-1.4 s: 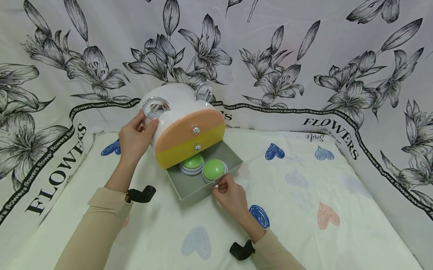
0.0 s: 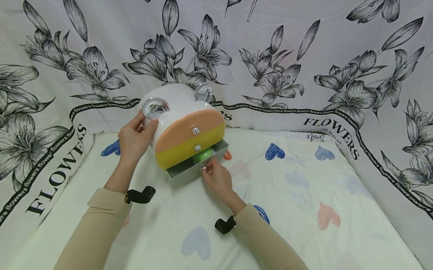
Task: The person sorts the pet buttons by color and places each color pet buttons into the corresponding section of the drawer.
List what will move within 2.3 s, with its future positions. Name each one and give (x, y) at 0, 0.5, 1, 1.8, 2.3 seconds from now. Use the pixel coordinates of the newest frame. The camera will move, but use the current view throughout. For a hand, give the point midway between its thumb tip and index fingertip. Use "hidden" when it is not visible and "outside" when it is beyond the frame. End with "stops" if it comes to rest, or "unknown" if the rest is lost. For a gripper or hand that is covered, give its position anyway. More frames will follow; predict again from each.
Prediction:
right hand: (200, 170) (196, 165) stops

